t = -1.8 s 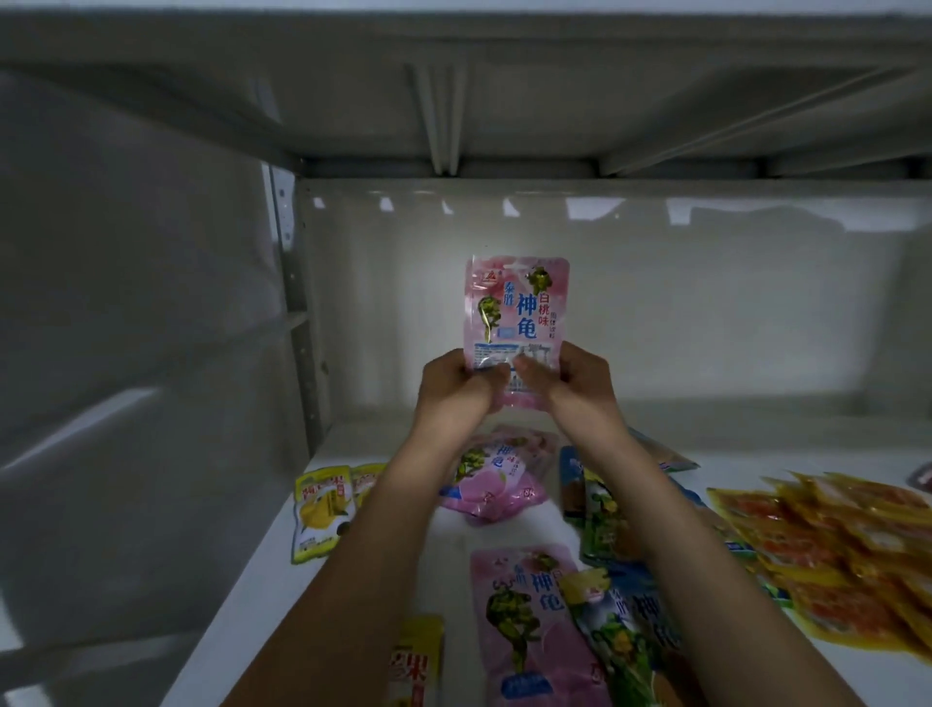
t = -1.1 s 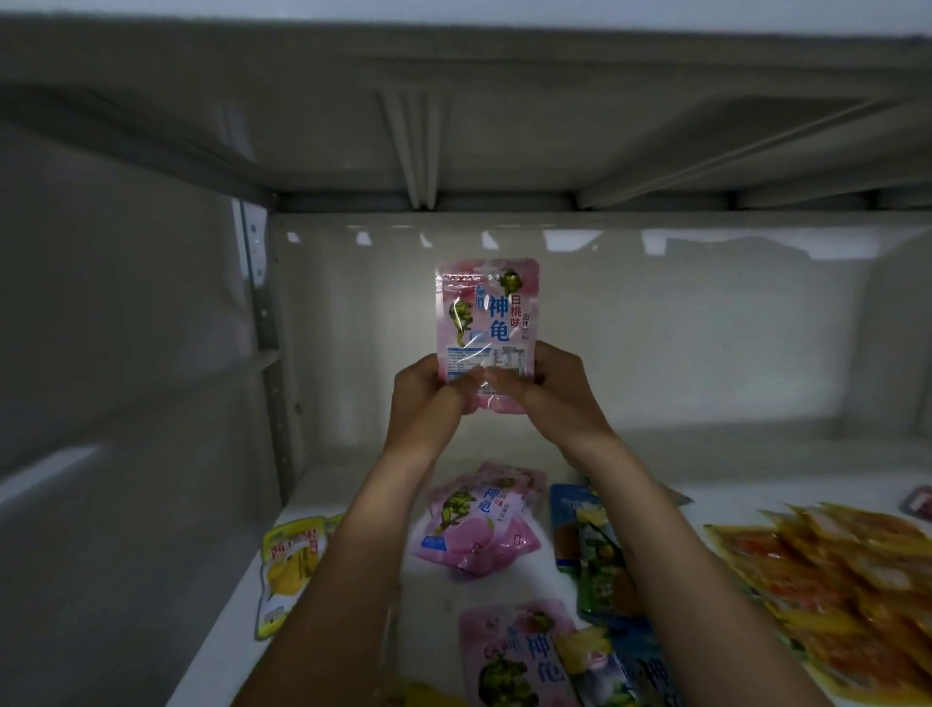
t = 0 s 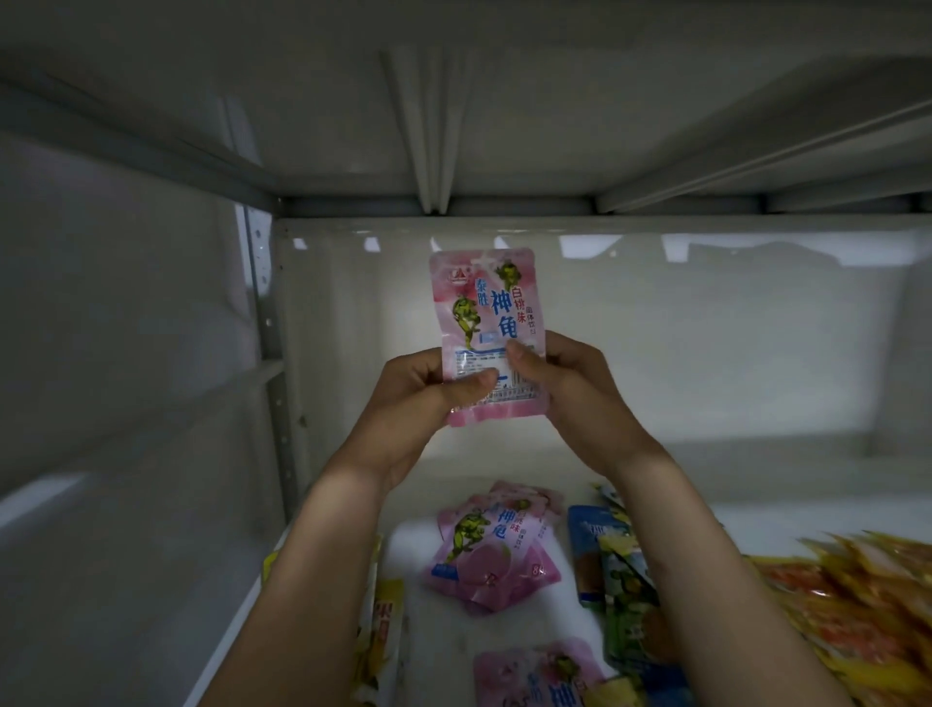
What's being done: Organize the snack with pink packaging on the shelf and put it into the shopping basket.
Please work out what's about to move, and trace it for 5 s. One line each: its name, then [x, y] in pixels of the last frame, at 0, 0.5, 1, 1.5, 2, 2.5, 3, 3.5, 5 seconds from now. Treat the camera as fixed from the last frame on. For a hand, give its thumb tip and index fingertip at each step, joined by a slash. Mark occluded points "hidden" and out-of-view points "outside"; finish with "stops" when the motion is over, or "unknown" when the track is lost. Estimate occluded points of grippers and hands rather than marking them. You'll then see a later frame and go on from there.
pink turtle snack pouch: [489, 335] [504, 340] [505, 341] [509, 318] [500, 329] [497, 327] [504, 334] [520, 327] [500, 323]
left hand: [488, 381]/[493, 359] [492, 364]/[501, 353] [489, 352]/[499, 339] [508, 336]/[493, 328] [483, 374]/[512, 346] [489, 359]/[495, 345] [497, 368]/[507, 361] [502, 371]/[505, 352] [501, 372]/[497, 391]
right hand: [513, 350]/[492, 339] [519, 352]/[502, 336] [522, 349]/[505, 338] [527, 331]/[512, 335] [523, 350]/[519, 330] [520, 356]/[509, 342] [530, 335]/[514, 337] [519, 344]/[506, 329] [522, 351]/[508, 349]

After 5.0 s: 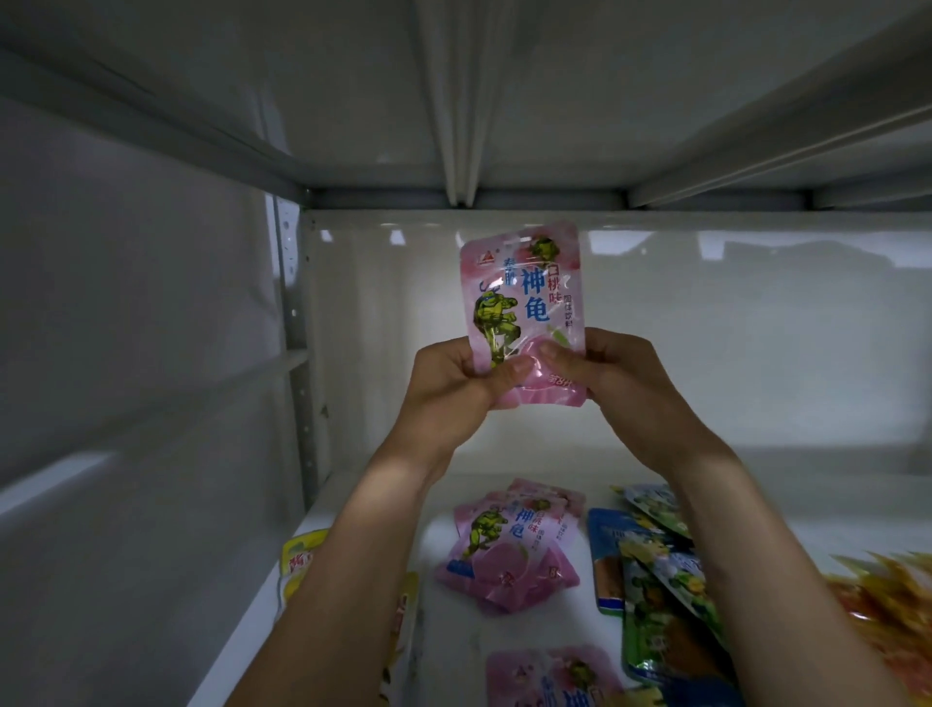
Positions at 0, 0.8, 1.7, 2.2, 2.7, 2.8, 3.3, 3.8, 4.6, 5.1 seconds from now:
pink turtle snack pouch: [524, 316] [531, 315] [523, 561] [534, 598] [541, 615] stops
pink turtle snack pouch: [552, 682] [552, 682] [552, 682] [552, 682] outside outside outside outside [495, 521] [528, 526]
left hand: [524, 367]/[520, 387] [537, 359]/[534, 346] [521, 567]/[475, 553] outside/[474, 689] [523, 638]/[478, 622] [524, 637]/[483, 611] [517, 635]/[493, 578] [523, 646]/[500, 600] [472, 500]/[461, 508] [503, 554]/[511, 530]
right hand: [546, 346]/[532, 344] [553, 337]/[538, 337] [525, 555]/[574, 558] [553, 656]/[616, 660] [561, 604]/[587, 619] [551, 618]/[579, 620] [541, 630]/[613, 632] [572, 621]/[587, 615] [520, 492]/[519, 488] [524, 532]/[515, 540]

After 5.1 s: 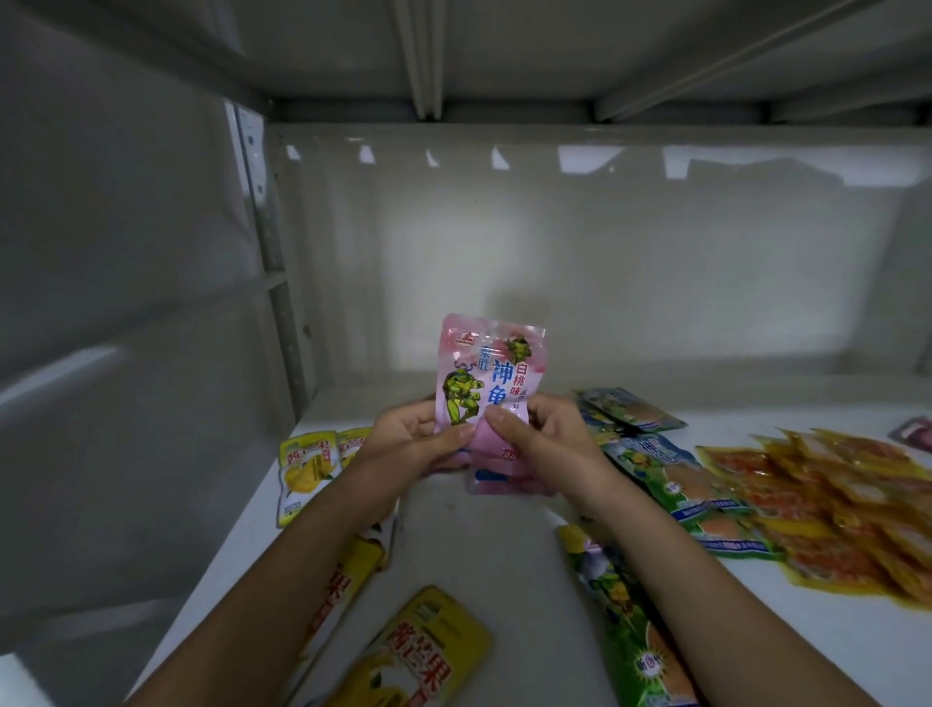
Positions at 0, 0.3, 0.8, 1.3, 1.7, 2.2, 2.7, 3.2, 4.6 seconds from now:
pink turtle snack pouch: [488, 391] [481, 390] [468, 385] [457, 396] [478, 383] [488, 385] [487, 389] stops
right hand: [490, 414]/[483, 423] [493, 412]/[486, 412] [495, 419]/[506, 432] [476, 424]/[468, 429] [479, 427]/[474, 417] [488, 420]/[475, 414] [488, 417]/[480, 417] [491, 421]/[487, 423] [486, 421]/[482, 413]

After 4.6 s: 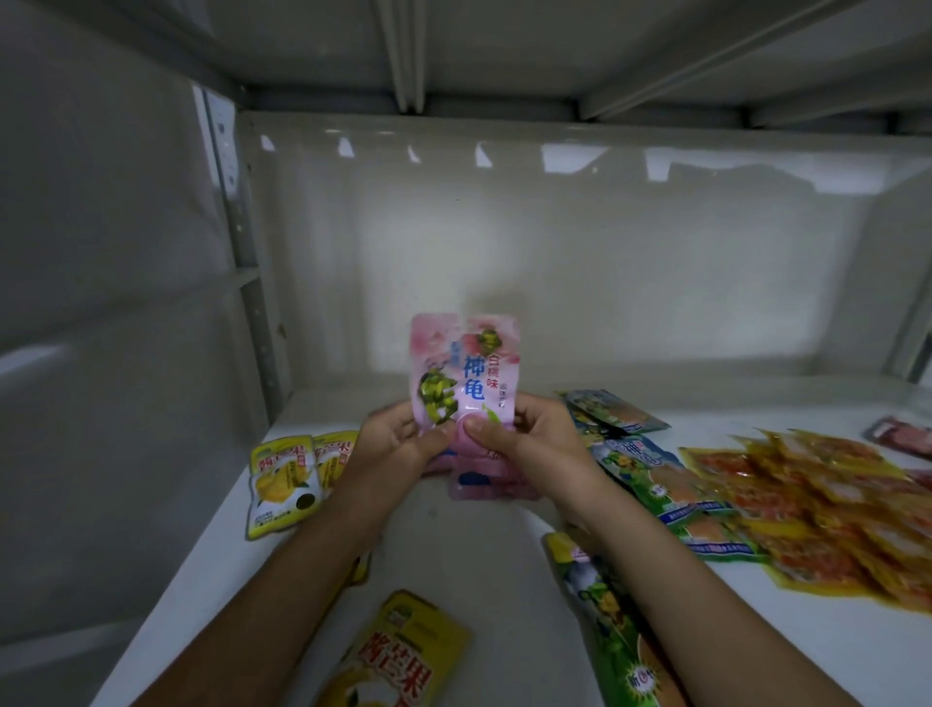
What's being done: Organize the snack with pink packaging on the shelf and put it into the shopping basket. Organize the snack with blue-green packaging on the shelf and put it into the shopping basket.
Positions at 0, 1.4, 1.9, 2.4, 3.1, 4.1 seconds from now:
pink turtle snack pouch: [465, 389] [456, 401] [448, 399] [460, 424] [455, 462] [455, 462]
blue-green turtle snack pouch: [612, 624] [612, 624] [612, 624] [612, 624] [664, 638] [627, 496]
left hand: [454, 431]/[463, 419] [452, 423]/[461, 420] [447, 427]/[461, 421] [458, 438]/[458, 425] [584, 439]/[590, 416] [603, 479]/[585, 492]
right hand: [469, 424]/[465, 416] [465, 427]/[472, 440] [471, 426]/[469, 426] [475, 441]/[483, 448] [600, 556]/[587, 529] [607, 413]/[613, 411]

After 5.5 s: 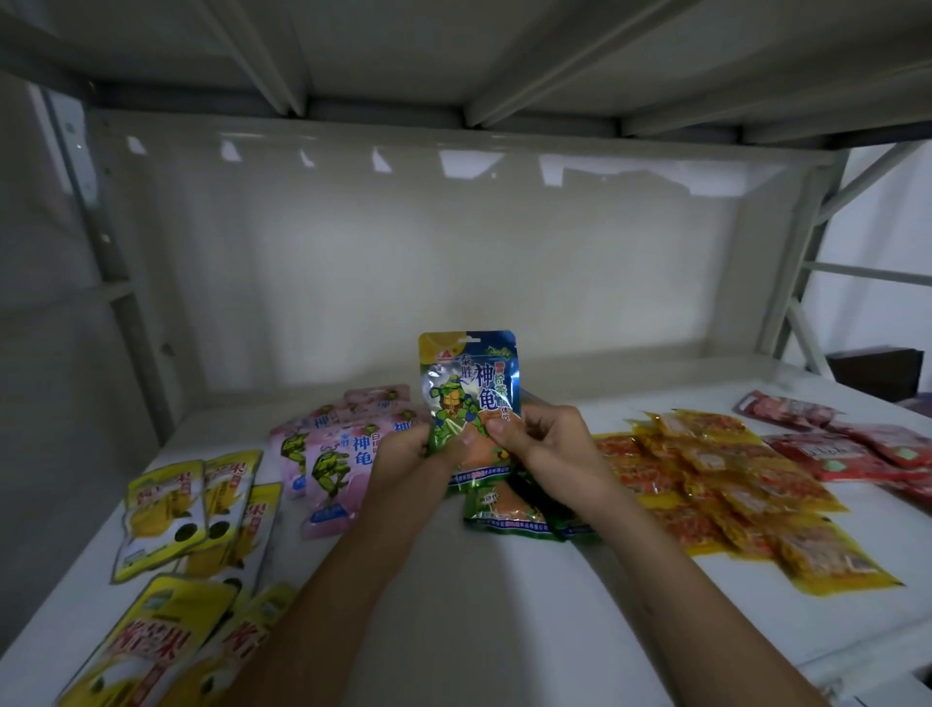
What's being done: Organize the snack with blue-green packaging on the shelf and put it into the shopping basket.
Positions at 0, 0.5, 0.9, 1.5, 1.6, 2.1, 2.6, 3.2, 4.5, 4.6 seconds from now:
blue-green turtle snack pouch: [473, 407] [466, 394] [462, 407] [448, 398] [448, 398] [456, 394] [479, 392] [472, 397] [488, 399] [480, 403]
left hand: [469, 433]/[475, 436] [465, 423]/[470, 420] [473, 430]/[465, 417] [447, 429]/[451, 424] [446, 427]/[450, 419] [459, 431]/[453, 425] [458, 434]/[470, 428] [474, 437]/[469, 423] [474, 433]/[459, 407] [510, 443]/[500, 417]
right hand: [486, 408]/[491, 440] [476, 421]/[501, 446] [484, 428]/[476, 444] [465, 431]/[473, 458] [459, 436]/[487, 469] [469, 419]/[482, 443] [494, 422]/[498, 441] [488, 424]/[494, 441] [503, 403]/[504, 437] [510, 398]/[481, 425]

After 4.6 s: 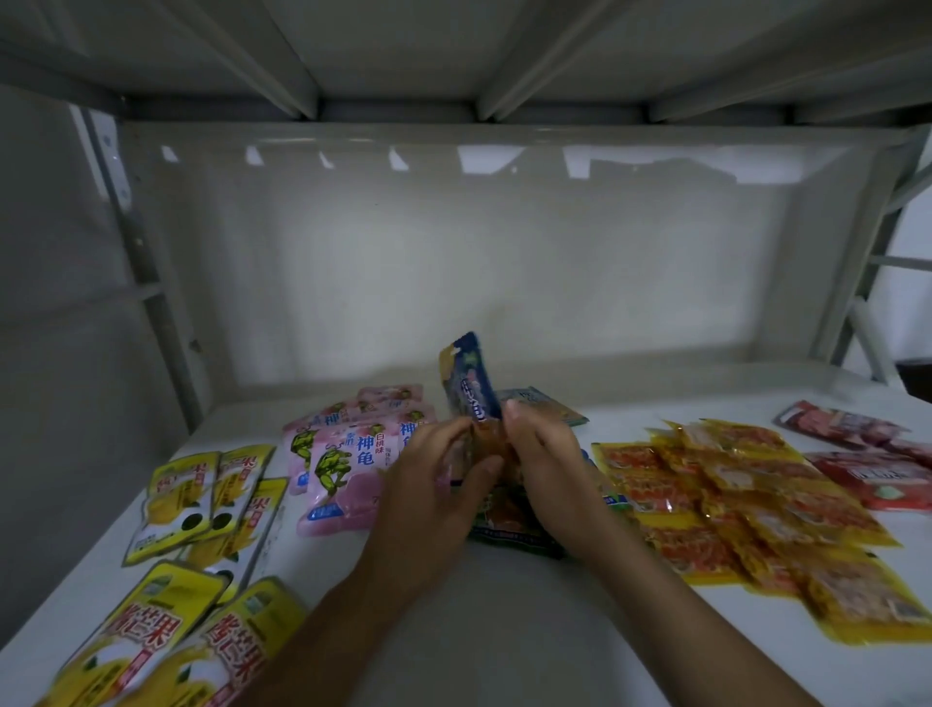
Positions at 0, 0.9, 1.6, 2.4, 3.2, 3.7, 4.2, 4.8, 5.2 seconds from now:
blue-green turtle snack pouch: [473, 408] [476, 401] [491, 414] [466, 410] [440, 426] [451, 444] [453, 476] [475, 547] [474, 562]
left hand: [499, 452]/[492, 423] [462, 451]/[469, 437] [482, 460]/[489, 446] [457, 440]/[468, 448] [443, 428]/[451, 419] [443, 419]/[455, 431] [436, 412]/[453, 424] [463, 459]/[463, 469] [452, 494]/[464, 467]
right hand: [505, 404]/[473, 431] [493, 414]/[508, 443] [478, 423]/[475, 425] [479, 429]/[531, 461] [464, 442]/[466, 466] [478, 430]/[470, 446] [477, 427]/[466, 438] [534, 411]/[521, 416] [543, 452]/[591, 473]

